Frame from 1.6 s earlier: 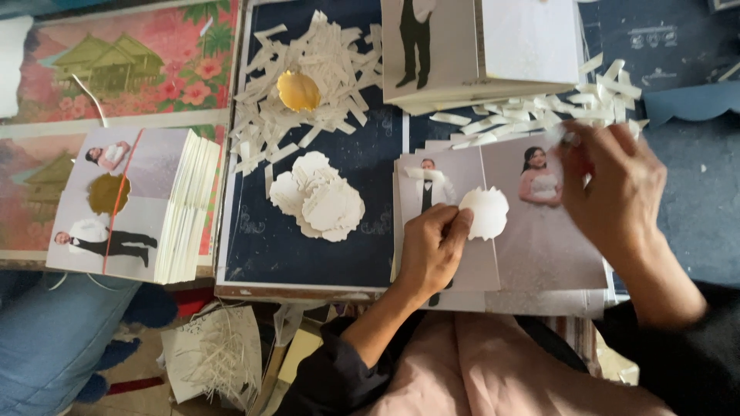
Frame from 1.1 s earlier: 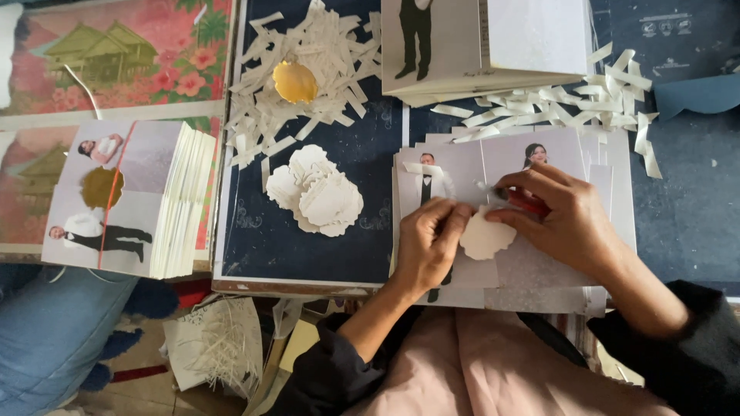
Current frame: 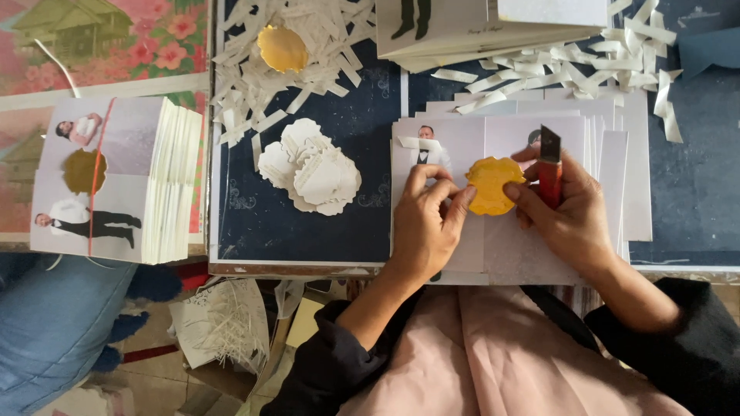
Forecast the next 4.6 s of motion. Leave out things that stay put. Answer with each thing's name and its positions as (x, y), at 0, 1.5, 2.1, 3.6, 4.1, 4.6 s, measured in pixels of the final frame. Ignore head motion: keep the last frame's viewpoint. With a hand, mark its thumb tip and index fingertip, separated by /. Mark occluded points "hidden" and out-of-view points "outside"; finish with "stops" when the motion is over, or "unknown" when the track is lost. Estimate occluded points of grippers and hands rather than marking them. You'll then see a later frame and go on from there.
red utility knife: (550, 169) (518, 36) (528, 285) hidden (479, 209) hidden
gold scalloped seal: (494, 186) (485, 199) hidden hidden hidden hidden
wedding card with couple photo: (491, 17) outside (498, 199) stops
left hand: (471, 191)/(460, 201) (470, 202)/(449, 201) (459, 229)/(451, 199) (464, 198)/(456, 214) (460, 191)/(464, 221) (462, 196)/(473, 217)
right hand: (510, 187)/(518, 165) (526, 32)/(546, 44) (521, 284)/(525, 256) (495, 203)/(475, 163) (489, 197)/(467, 160) (544, 158)/(540, 138)

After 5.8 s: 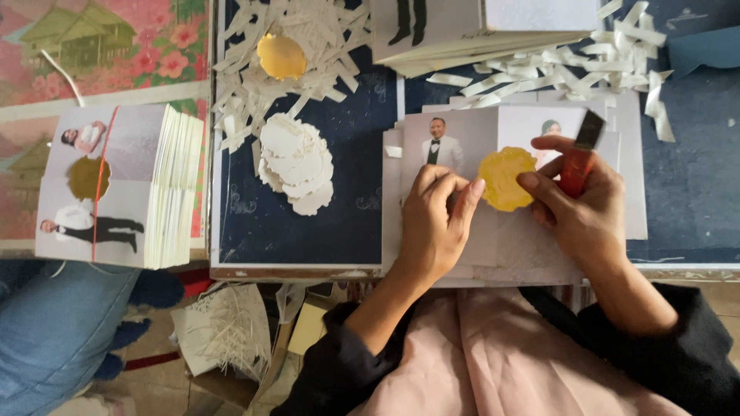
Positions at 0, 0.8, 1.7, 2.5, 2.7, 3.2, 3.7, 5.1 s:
red utility knife: (580, 156) (554, 173) hidden (719, 123) stops
gold scalloped seal: (506, 179) (502, 183) (499, 192) (529, 225) (547, 248) (516, 228) (489, 193) (487, 205)
stack of wedding cards: (499, 202) (499, 202) (499, 202) (515, 252) (561, 197) (538, 198) (495, 175) (491, 211)
wedding card with couple photo: (499, 191) (499, 191) (499, 191) (517, 232) (552, 237) (530, 225) (495, 187) (490, 214)
wedding card with couple photo: (483, 18) (483, 18) (483, 18) (483, 18) (483, 18) (483, 18) (483, 18) outside
left hand: (478, 185)/(467, 195) (487, 179)/(465, 188) (472, 195)/(450, 181) (448, 211)/(431, 190) (433, 238)/(408, 180) (450, 234)/(423, 191) (438, 210)/(420, 186) (499, 244)/(495, 206)
right hand: (522, 176)/(532, 150) (519, 188)/(523, 165) (618, 150)/(628, 138) (561, 234)/(642, 148) (605, 248)/(704, 151) (577, 264)/(622, 166) (595, 241)/(646, 103) (513, 62)/outside

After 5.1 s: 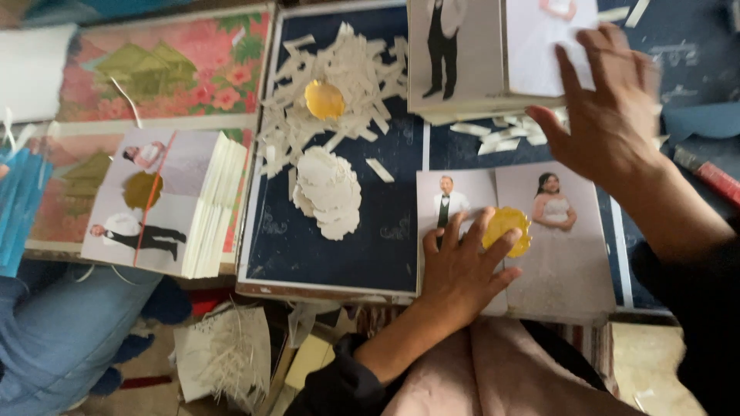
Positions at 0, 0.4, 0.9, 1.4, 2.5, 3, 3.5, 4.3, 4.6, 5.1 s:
red utility knife: (708, 174) (708, 174) (708, 174) (619, 181) (518, 213) (492, 225) (515, 217) (552, 206) (547, 209) (534, 211)
gold scalloped seal: hidden hidden hidden hidden (343, 159) (474, 202) (472, 213) (513, 215) (520, 216) (515, 224)
wedding card with couple photo: (504, 42) (508, 178) (511, 231) stops
left hand: (516, 269)/(514, 233) (485, 263)/(494, 220) (500, 259)/(498, 226) (501, 259)/(502, 226) (347, 175)/(338, 160) (472, 213)/(468, 228) (464, 224)/(473, 242) (495, 220)/(489, 227) stops
right hand: (532, 111)/(553, 57) (557, 237)/(538, 213) (615, 259)/(622, 233) (573, 215)/(565, 191) (510, 201)/(489, 194) (494, 231)/(501, 183) (606, 166)/(598, 146) (534, 215)/(554, 238) (536, 217)/(572, 241) (529, 219)/(557, 239)

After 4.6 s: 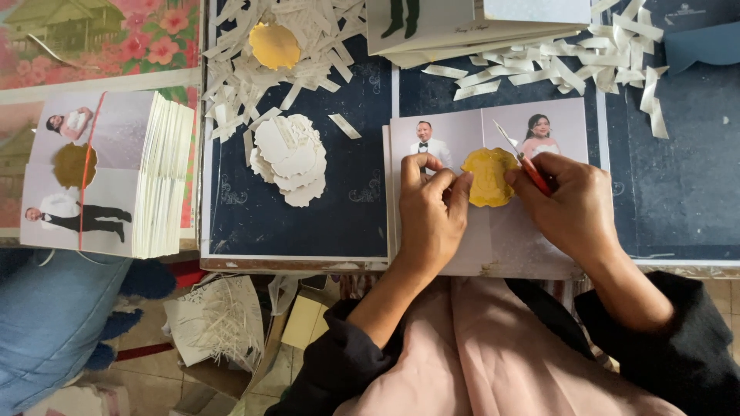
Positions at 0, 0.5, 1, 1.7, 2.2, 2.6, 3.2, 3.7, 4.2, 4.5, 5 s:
red utility knife: (526, 164) (514, 167) outside (581, 240) (496, 183) (475, 189) hidden hidden hidden hidden hidden
gold scalloped seal: (490, 177) (488, 186) (392, 189) stops
gold scalloped seal: hidden hidden hidden hidden hidden (267, 131) (469, 181) (476, 171) (482, 164) (481, 168) (492, 157)
wedding card with couple photo: (488, 191) (488, 191) (488, 191) (415, 195) (403, 192) stops
wedding card with couple photo: (476, 16) (476, 16) outside (470, 190) (497, 201) stops
left hand: (468, 175)/(459, 193) (471, 180)/(457, 192) (473, 184)/(451, 192) (425, 203)/(419, 175) (341, 165)/(332, 153) (266, 143)/(253, 144) (459, 186)/(459, 204) (457, 182)/(453, 197) (463, 181)/(457, 198) (461, 181)/(455, 200) (470, 191)/(470, 176)
right hand: (514, 174)/(551, 200) (507, 177)/(536, 197) (531, 14)/outside (563, 260)/(564, 256) (483, 191)/(472, 203) (489, 190)/(471, 200) (493, 183)/(477, 150) (600, 149)/(614, 115) (515, 188)/(540, 155) (610, 129)/(618, 116) (518, 163)/(522, 152)

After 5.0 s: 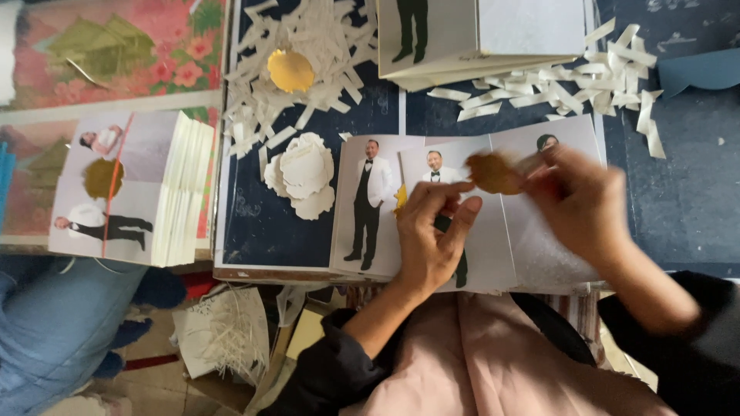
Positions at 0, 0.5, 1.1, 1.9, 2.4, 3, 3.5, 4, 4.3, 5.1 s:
red utility knife: hidden (558, 195) (538, 200) (553, 104) (579, 102) (486, 245) (484, 243) (479, 236) (485, 222) (464, 220)
gold scalloped seal: (495, 173) (504, 209) (497, 213) (498, 215) (498, 215) hidden hidden hidden hidden hidden
gold scalloped seal: hidden hidden hidden hidden hidden hidden hidden (322, 164) (473, 202) (458, 196)
wedding card with couple photo: (479, 28) (479, 28) (479, 28) (476, 42) (476, 22) (484, 217) stops
left hand: (473, 204)/(473, 191) (483, 215)/(469, 223) (482, 222)/(462, 237) (481, 226)/(461, 237) (470, 218)/(460, 221) (383, 190)/(357, 175) (310, 179)/(279, 148) (323, 170)/(312, 166) (461, 217)/(458, 211) (456, 217)/(457, 183)
right hand: (520, 179)/(523, 168) (520, 210)/(523, 183) (517, 211)/(512, 187) (552, 97)/(566, 96) (587, 110)/(583, 111) (476, 266)/(457, 215) (469, 262)/(451, 216) (482, 250)/(456, 213) (481, 239)/(471, 186) (465, 230)/(475, 200)

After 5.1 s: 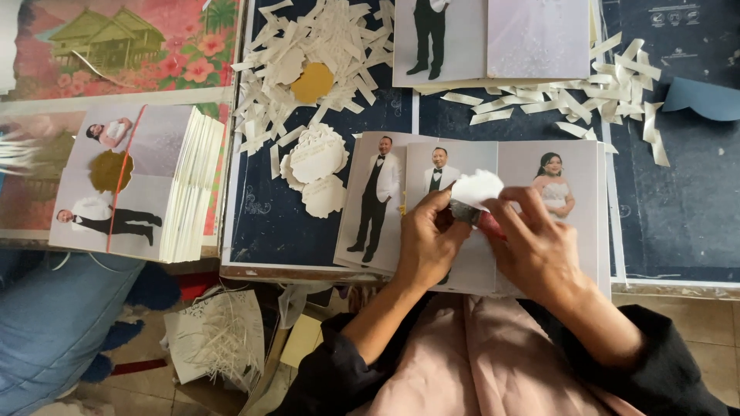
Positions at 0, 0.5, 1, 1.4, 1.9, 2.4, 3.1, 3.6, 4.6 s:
red utility knife: (479, 218) (552, 209) (537, 200) (532, 202) (540, 76) (533, 294) (517, 262) (491, 220) hidden
gold scalloped seal: (476, 193) (504, 214) (506, 210) (499, 210) (498, 215) hidden hidden hidden hidden
gold scalloped seal: hidden hidden hidden hidden hidden hidden (310, 148) (479, 198) (495, 203)
wedding card with couple photo: (489, 37) (489, 37) (489, 37) (489, 37) (498, 32) (466, 225) (471, 218) stops
left hand: (473, 214)/(473, 182) (487, 207)/(478, 217) (486, 204)/(473, 216) (485, 205)/(469, 215) (480, 208)/(470, 212) (318, 164)/(279, 150) (290, 160)/(293, 158) (476, 216)/(471, 220) (483, 212)/(475, 237)
right hand: (480, 228)/(491, 198) (516, 210)/(527, 192) (514, 205)/(522, 188) (512, 204)/(520, 194) (549, 74)/(561, 73) (544, 301)/(542, 281) (514, 290)/(506, 244) (500, 231)/(486, 186) (505, 228)/(541, 182)

